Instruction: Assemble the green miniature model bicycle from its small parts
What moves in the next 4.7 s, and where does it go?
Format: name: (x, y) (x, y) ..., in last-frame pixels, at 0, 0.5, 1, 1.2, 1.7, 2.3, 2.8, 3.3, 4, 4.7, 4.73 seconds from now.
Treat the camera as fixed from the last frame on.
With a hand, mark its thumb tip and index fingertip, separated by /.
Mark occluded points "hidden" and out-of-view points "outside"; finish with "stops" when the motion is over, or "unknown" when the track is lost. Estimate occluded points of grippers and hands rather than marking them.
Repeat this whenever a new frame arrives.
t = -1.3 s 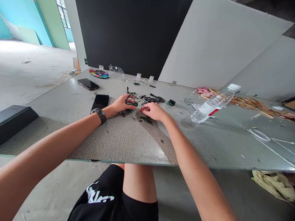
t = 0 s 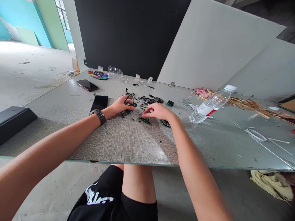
green miniature bicycle frame: (130, 101) (128, 98) (126, 98) (126, 98) (126, 98) (122, 92) (121, 92) (126, 98) (126, 98) (131, 101) (131, 101)
left hand: (136, 109)/(133, 101) (134, 103)/(130, 98) (132, 101)/(127, 96) (132, 101)/(128, 97) (132, 102)/(128, 97) (124, 90)/(119, 86) (124, 91)/(119, 87) (131, 100)/(126, 95) (132, 101)/(128, 97) (137, 110)/(134, 102) (137, 110)/(134, 102)
right hand: (142, 116)/(146, 116) (162, 98)/(159, 102) (158, 110)/(160, 112) (159, 111)/(161, 113) (161, 113)/(162, 114) (159, 105)/(160, 107) (162, 109)/(163, 110) (152, 105)/(150, 106) (158, 107)/(160, 108) (155, 107)/(160, 111) (155, 108)/(159, 111)

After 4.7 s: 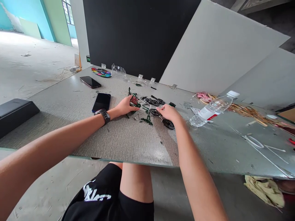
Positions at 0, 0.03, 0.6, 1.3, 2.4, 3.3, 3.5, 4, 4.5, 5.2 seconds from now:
right hand: (157, 108)/(161, 112) (157, 109)/(160, 112) (163, 112)/(163, 115) (139, 104)/(138, 102) (136, 104)/(135, 104) (136, 104)/(134, 103) (140, 104)/(139, 104) (141, 105)/(142, 106) (140, 105)/(141, 105) (142, 103)/(143, 101)

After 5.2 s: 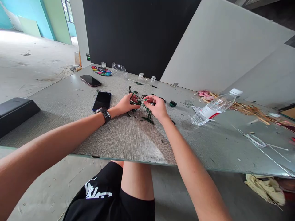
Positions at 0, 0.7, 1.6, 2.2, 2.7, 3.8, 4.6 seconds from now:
right hand: (143, 101)/(144, 99) (141, 103)/(143, 103) stops

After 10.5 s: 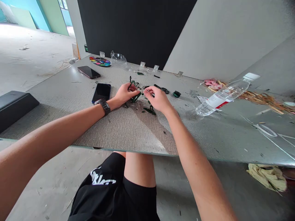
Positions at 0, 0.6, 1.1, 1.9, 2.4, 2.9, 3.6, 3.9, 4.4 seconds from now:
small thin black screwdriver: (150, 94) (150, 100) hidden hidden (159, 89) (155, 89) stops
right hand: (143, 92)/(144, 92) (145, 103)/(146, 103) (149, 99)/(148, 100) (148, 100)/(146, 98) (154, 85)/(150, 89) (146, 85)/(145, 88) (145, 86)/(144, 89) (143, 89)/(145, 91) (143, 90)/(144, 91)

